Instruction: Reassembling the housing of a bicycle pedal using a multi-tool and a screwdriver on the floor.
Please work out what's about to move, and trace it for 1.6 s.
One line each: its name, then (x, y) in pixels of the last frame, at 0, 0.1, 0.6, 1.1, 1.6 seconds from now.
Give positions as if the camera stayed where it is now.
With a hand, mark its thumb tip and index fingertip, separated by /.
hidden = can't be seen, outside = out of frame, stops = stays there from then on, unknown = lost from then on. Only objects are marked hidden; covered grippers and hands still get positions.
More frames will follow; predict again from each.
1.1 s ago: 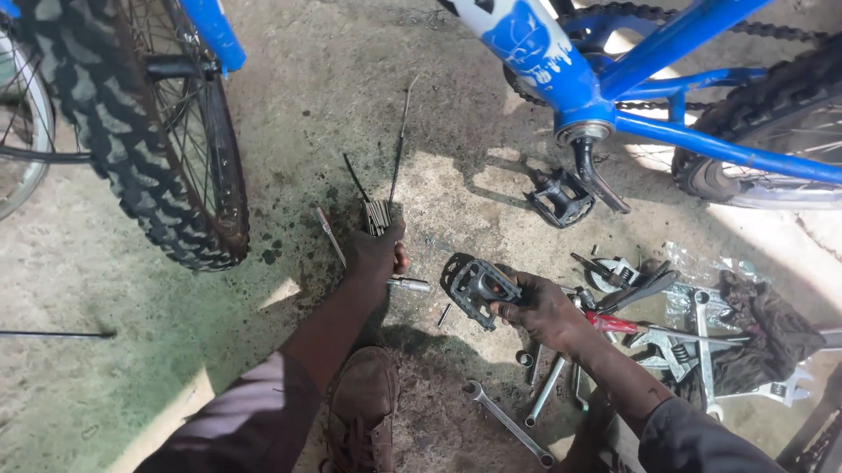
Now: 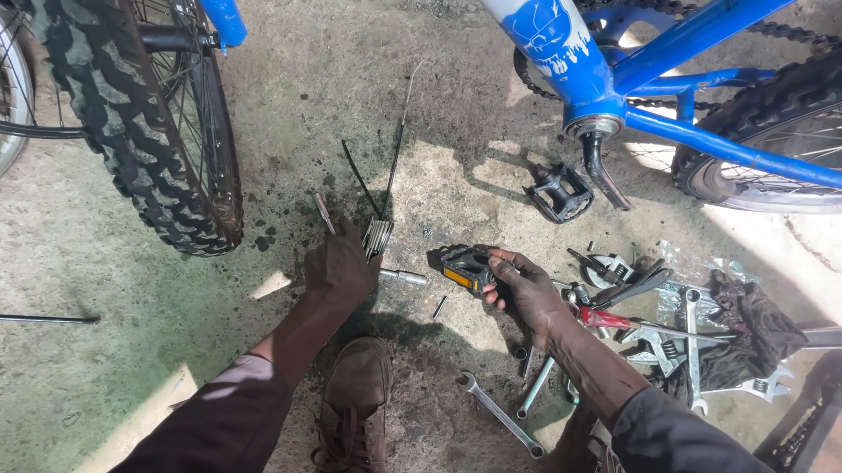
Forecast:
black bicycle pedal with orange reflector: (467, 269) (468, 274) (485, 291) (494, 303) (480, 279)
left hand: (379, 256)/(345, 226) (383, 254)/(361, 232) (473, 307)/(465, 290) (476, 319)/(483, 292) (466, 295)/(465, 271)
right hand: (491, 259)/(490, 254) (491, 264)/(488, 255) (502, 308)/(502, 268) (499, 313)/(503, 266) (501, 301)/(495, 272)

